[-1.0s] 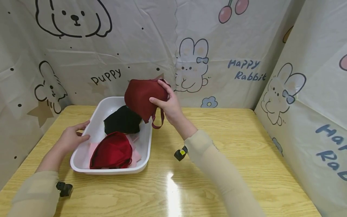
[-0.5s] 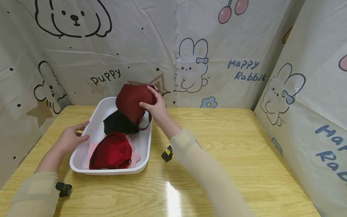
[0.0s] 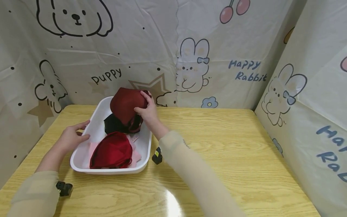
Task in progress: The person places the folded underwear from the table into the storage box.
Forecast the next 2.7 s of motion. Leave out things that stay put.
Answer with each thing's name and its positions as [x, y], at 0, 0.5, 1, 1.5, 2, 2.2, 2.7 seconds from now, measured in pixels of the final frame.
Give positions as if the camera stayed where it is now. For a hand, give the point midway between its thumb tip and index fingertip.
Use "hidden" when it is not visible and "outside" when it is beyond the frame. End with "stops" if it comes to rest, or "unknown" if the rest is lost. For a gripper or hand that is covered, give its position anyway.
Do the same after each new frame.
dark red folded bra: [128, 105] [124, 113] [122, 118] stops
right hand: [138, 101] [134, 108] [132, 111] [132, 110] [136, 104] [139, 102] [161, 95]

